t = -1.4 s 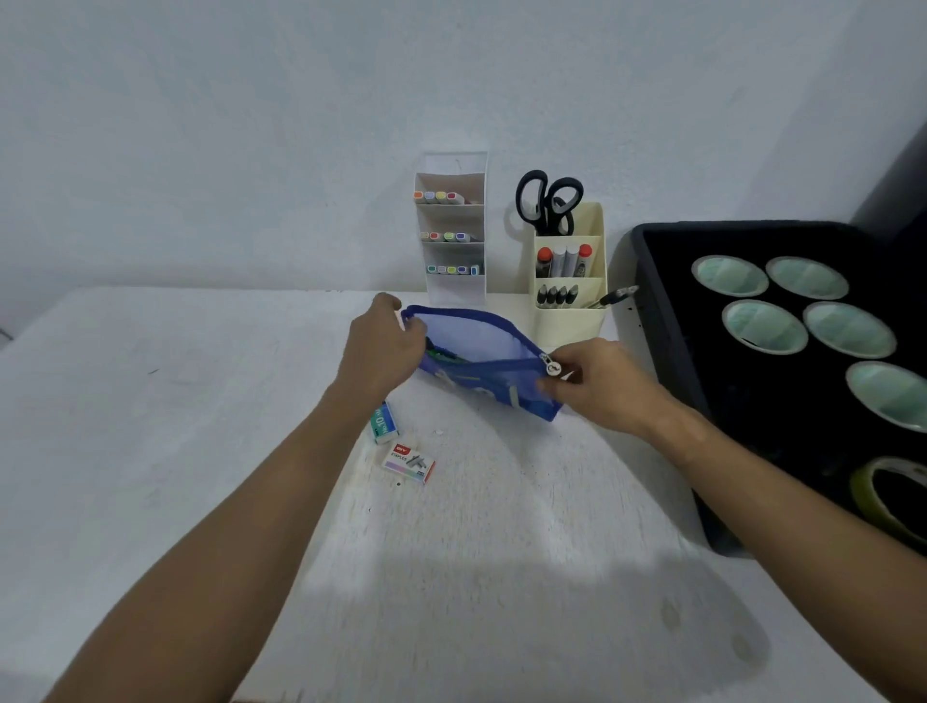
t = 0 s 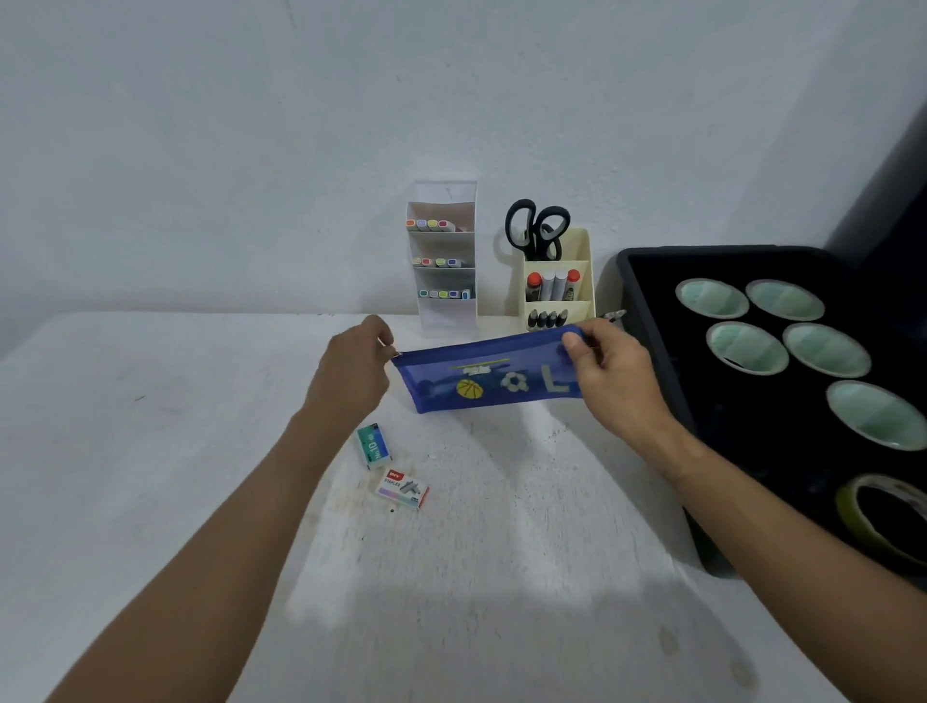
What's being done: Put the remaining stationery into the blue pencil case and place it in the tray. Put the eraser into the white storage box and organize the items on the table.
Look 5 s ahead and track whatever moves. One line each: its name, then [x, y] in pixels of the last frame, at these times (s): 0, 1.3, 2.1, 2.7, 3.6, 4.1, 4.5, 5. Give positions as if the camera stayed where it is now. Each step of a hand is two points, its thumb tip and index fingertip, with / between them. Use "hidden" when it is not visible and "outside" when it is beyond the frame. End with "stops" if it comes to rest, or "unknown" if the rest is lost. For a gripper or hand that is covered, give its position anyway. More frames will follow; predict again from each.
blue pencil case: [490, 373] [505, 381] [805, 423] [773, 466] [769, 471] stops
left hand: [382, 349]/[385, 343] [445, 299]/[447, 309] [757, 359]/[719, 343] [699, 375]/[709, 369] [713, 393]/[720, 392] [699, 424]/[721, 399] [581, 315]/[604, 305] [358, 478]/[364, 413]
right hand: [569, 331]/[563, 340] [525, 399]/[516, 385] [809, 457]/[799, 431] [773, 477]/[780, 436] [782, 548]/[771, 438] [767, 547]/[766, 441] [634, 360]/[637, 347] [406, 521]/[376, 463]

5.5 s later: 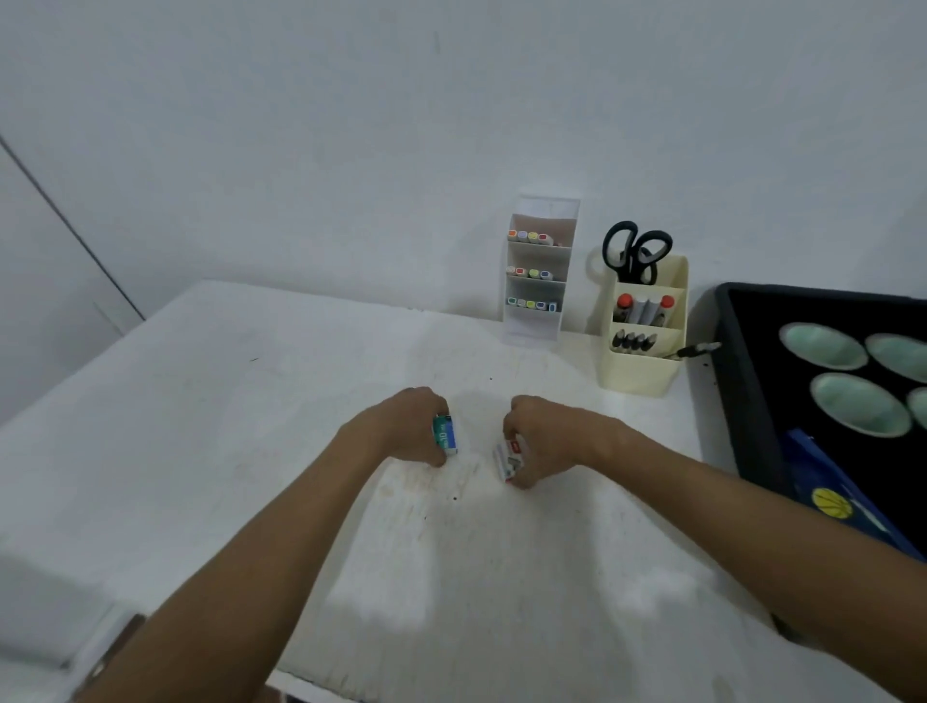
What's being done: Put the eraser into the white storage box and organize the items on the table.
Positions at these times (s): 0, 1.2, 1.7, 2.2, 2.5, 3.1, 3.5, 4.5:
blue-green eraser: [445, 433] [466, 421] [460, 418] [500, 355] [512, 332] [519, 327] [525, 324] [526, 321]
white and red eraser: [508, 458] [524, 426] [525, 417] [537, 368] [545, 340] [539, 330] stops
left hand: [446, 459]/[446, 417] [472, 451]/[471, 400] [479, 434]/[443, 398] [505, 362]/[489, 349] [516, 336]/[502, 324] [522, 329]/[514, 321] [520, 340]/[521, 322] [511, 330]/[525, 323]
right hand: [504, 482]/[504, 438] [515, 450]/[512, 409] [517, 438]/[541, 418] [544, 377]/[546, 373] [549, 347]/[550, 344] [538, 333]/[543, 327] [554, 337]/[542, 325] [548, 329]/[536, 321]

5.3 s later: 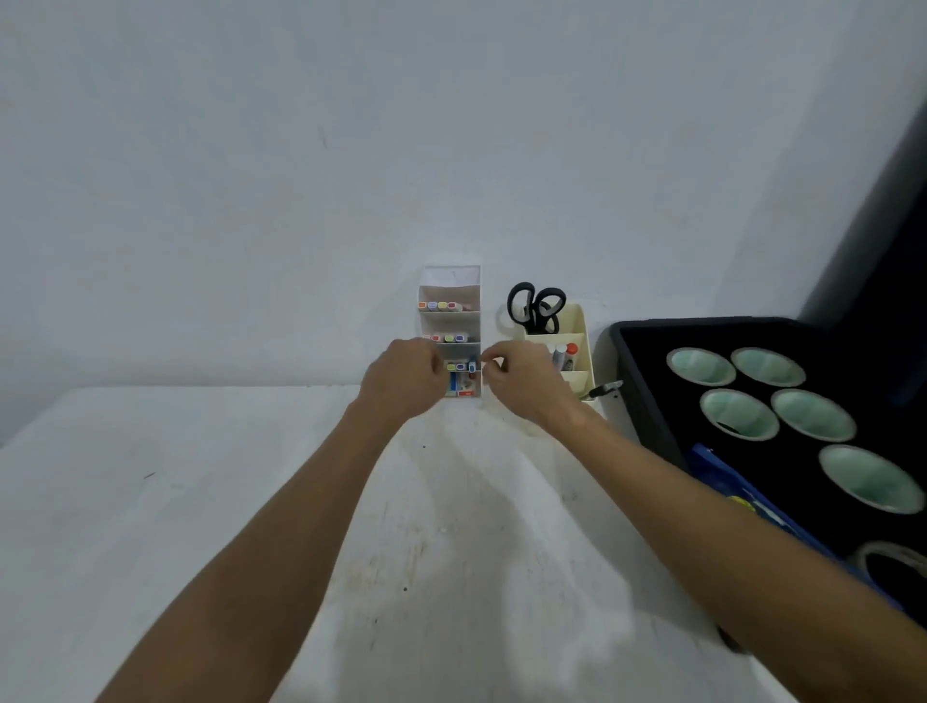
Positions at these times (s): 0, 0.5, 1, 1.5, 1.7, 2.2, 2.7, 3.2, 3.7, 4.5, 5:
white tiered storage box: [450, 330] [450, 330] [451, 330] [471, 330] stops
cream desk organizer: [562, 355] [562, 355] [557, 369] [534, 371] [535, 370] [531, 369] stops
black plastic tray: [782, 457] [782, 457] [782, 457] [782, 457] [782, 457] [782, 457] [782, 457] [719, 451] [702, 444] [656, 444] [659, 443]
left hand: [437, 359]/[434, 367] [460, 336]/[424, 322] [425, 351]/[439, 364] [446, 352]/[457, 366] [449, 349]/[461, 360] [457, 353]/[451, 361] [581, 389]/[561, 364] [808, 520]/[756, 473] [726, 552]/[701, 519] [647, 555]/[623, 499] [653, 544]/[632, 510]
right hand: [492, 357]/[480, 363] [603, 344]/[593, 357] [588, 368]/[571, 376] [564, 375]/[548, 367] [565, 374]/[550, 365] [565, 372]/[559, 378] [688, 373]/[667, 377] outside outside outside [906, 559]/[891, 516]

